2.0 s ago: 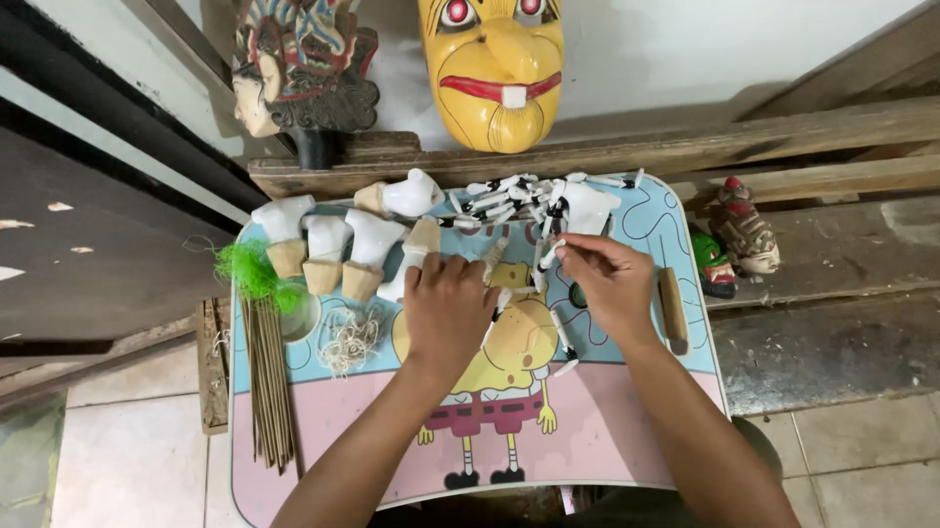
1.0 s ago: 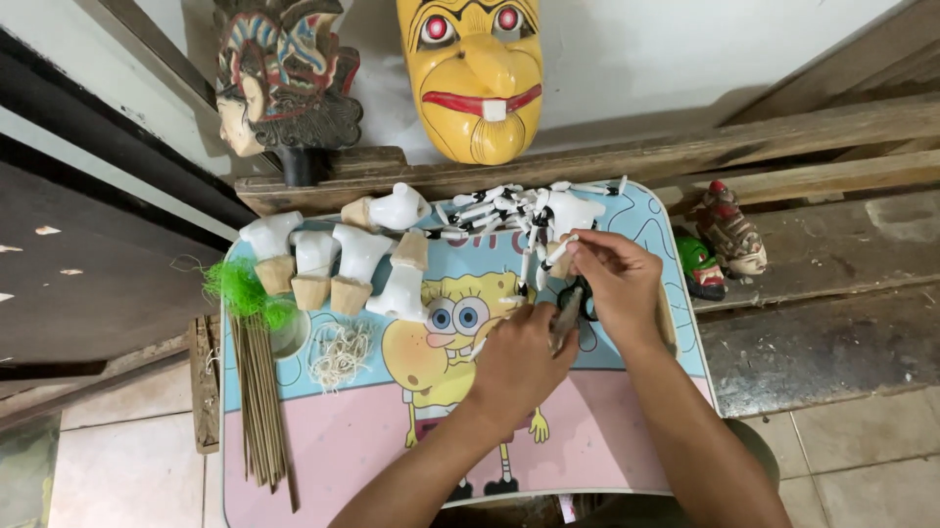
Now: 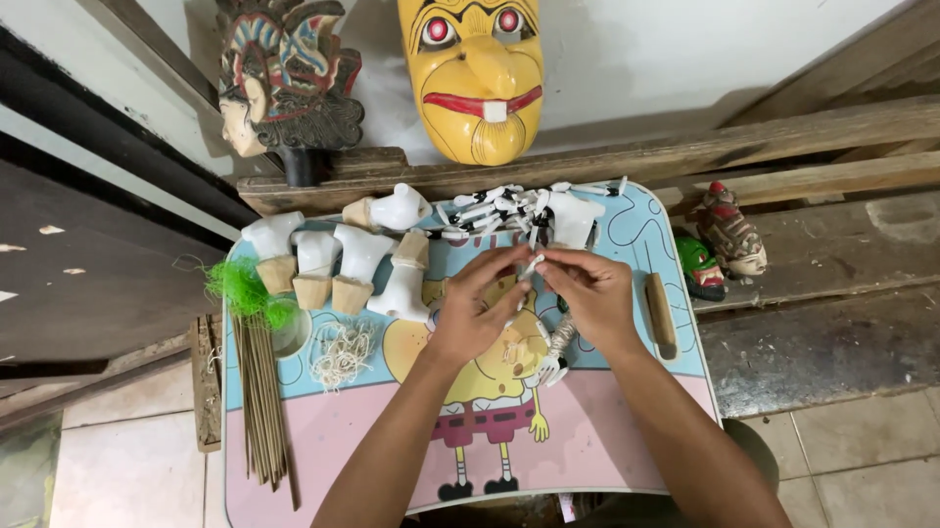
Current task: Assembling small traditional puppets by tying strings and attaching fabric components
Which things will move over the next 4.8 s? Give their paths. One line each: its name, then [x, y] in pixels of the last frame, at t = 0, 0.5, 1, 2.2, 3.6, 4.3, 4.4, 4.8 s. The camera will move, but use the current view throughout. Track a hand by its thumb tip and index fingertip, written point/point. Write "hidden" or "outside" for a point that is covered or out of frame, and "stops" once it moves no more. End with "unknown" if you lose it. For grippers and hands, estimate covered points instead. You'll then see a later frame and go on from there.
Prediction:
fork wound with white string: [558, 348] [558, 348] [558, 348] [558, 348] [563, 329] stops
white and black puppet arm: [529, 270] [516, 290] [506, 296] [489, 293] stops
left hand: [525, 281]/[529, 240] [525, 276]/[531, 259] [526, 276]/[528, 262] [513, 267]/[515, 255] stops
right hand: [538, 269]/[542, 251] [530, 280]/[531, 262] [528, 278]/[533, 260] [586, 346]/[588, 343] [601, 262]/[594, 252] [601, 254]/[597, 249] [601, 254]/[597, 249] [608, 251]/[605, 248]

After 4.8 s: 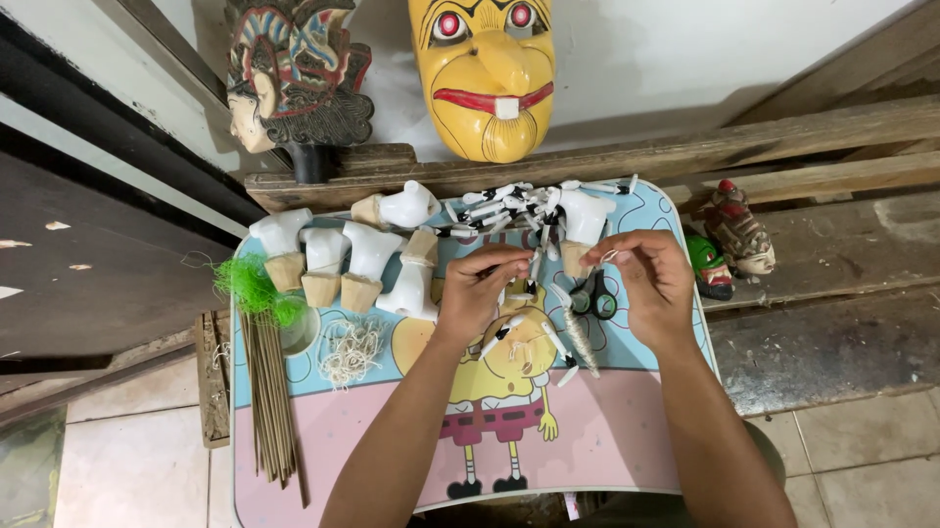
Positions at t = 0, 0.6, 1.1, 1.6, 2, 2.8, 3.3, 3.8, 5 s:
right hand: [623, 250]/[619, 247] [647, 248]/[632, 245] [640, 248]/[639, 235] [578, 282]/[573, 260] [570, 290]/[561, 270] [569, 298]/[553, 262] [577, 300]/[576, 237] [570, 303]/[548, 275] [567, 290]/[570, 260]

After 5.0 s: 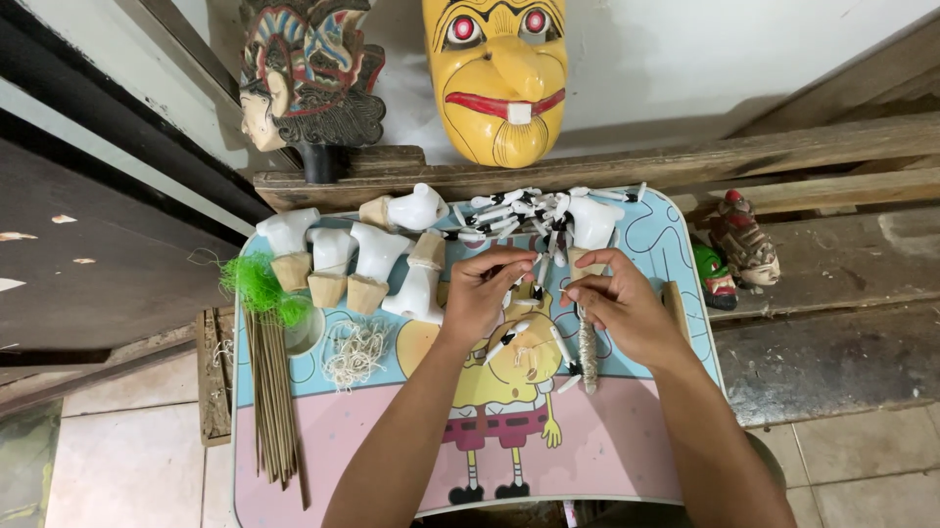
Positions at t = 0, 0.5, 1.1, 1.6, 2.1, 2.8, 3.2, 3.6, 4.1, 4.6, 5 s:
fork wound with white string: [587, 349] [593, 348] [593, 352] [590, 347] [592, 343] [578, 333] [576, 322] [576, 310] [577, 294] [550, 312] [555, 308]
white and black puppet arm: [508, 295] [508, 294] [509, 296] [508, 296] [519, 278] [513, 278] [509, 277] [505, 276] stops
left hand: [532, 265]/[534, 255] [527, 264]/[529, 252] [531, 268]/[535, 257] [531, 266]/[533, 255] [529, 264]/[532, 253] [523, 259]/[527, 251] [518, 256]/[521, 250] [510, 251]/[514, 245] [509, 252]/[513, 245] [508, 250]/[510, 245] [500, 249]/[504, 241]
right hand: [574, 296]/[578, 266] [571, 299]/[565, 265] [573, 310]/[551, 289] [589, 295]/[570, 279] [631, 274]/[626, 264] [629, 293]/[622, 290] [611, 300]/[601, 303] [603, 297]/[589, 302] [603, 301]/[590, 293] [615, 295]/[611, 285] [611, 290]/[611, 287]

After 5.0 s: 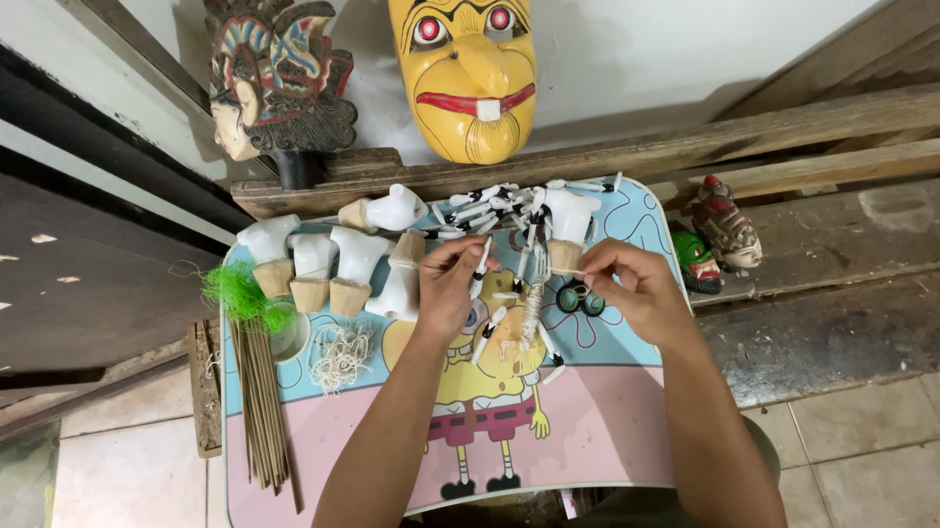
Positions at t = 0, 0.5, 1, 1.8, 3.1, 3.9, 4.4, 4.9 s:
fork wound with white string: [533, 301] [521, 302] [521, 302] [528, 309] [518, 309] [535, 314] [545, 320] [545, 320]
left hand: [478, 246]/[482, 238] [476, 247]/[481, 238] [483, 249]/[487, 241] [485, 249]/[489, 241] [471, 248]/[478, 242] [460, 247]/[468, 240] [456, 246]/[465, 240] [452, 249]/[462, 241]
right hand: [588, 280]/[587, 277] [576, 310]/[561, 294] [553, 289]/[539, 260] [562, 284]/[543, 267] [552, 302]/[547, 310] [584, 275]/[577, 291] [599, 282]/[591, 299] [602, 278]/[596, 299]

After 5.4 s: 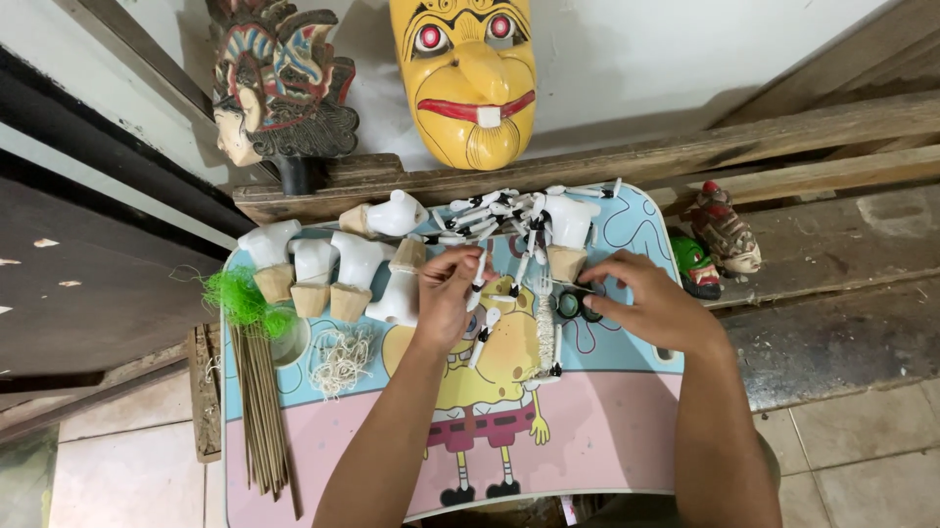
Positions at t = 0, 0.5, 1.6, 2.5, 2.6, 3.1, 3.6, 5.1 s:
white and black puppet arm: [477, 279] [501, 310] [495, 254] hidden hidden hidden hidden [577, 295]
left hand: [470, 257]/[478, 249] [525, 285]/[528, 277] [479, 256]/[481, 259] [528, 292]/[499, 313] [528, 294]/[496, 314] [520, 290]/[481, 311] [517, 283]/[508, 305] [516, 275]/[520, 282]
right hand: [592, 303]/[586, 288] [535, 300]/[539, 267] [545, 284]/[547, 265] [531, 305]/[538, 289] [530, 311]/[535, 292] [544, 294]/[549, 281] [577, 271]/[574, 258] [573, 277]/[572, 274]

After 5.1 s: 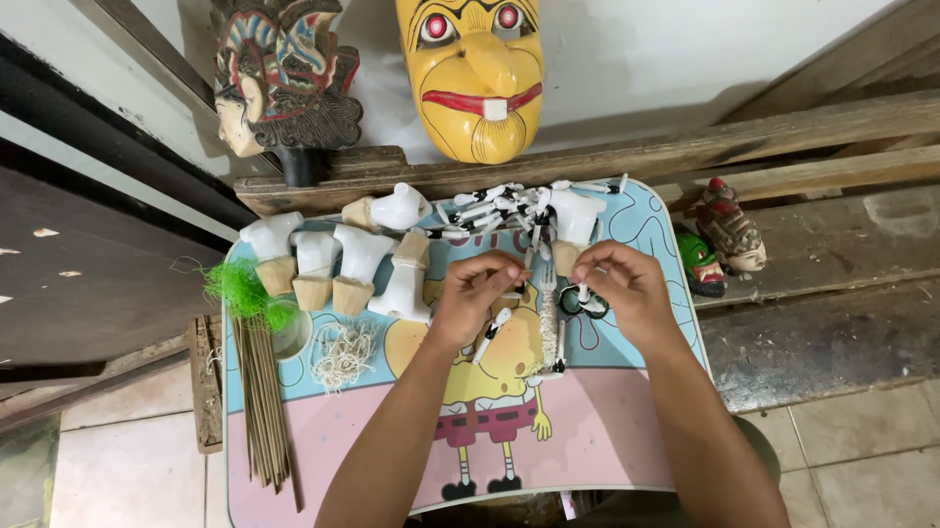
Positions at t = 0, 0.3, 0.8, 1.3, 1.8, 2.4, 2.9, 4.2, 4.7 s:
white and black puppet arm: [583, 292] [587, 286] [590, 274] [589, 291] stops
left hand: [520, 270]/[524, 278] [514, 258]/[522, 261] [527, 264]/[529, 264] [528, 265]/[530, 265] [532, 274]/[534, 275] [532, 271]/[534, 271] [531, 273]/[534, 271] [511, 277]/[527, 275] [497, 359]/[477, 342]
right hand: [578, 273]/[577, 270] [590, 257]/[580, 256] [576, 270]/[568, 251] [635, 264]/[627, 249] [545, 275]/[542, 273] [546, 276]/[549, 266] [550, 273]/[547, 276] [556, 266]/[559, 271] [598, 248]/[601, 251]

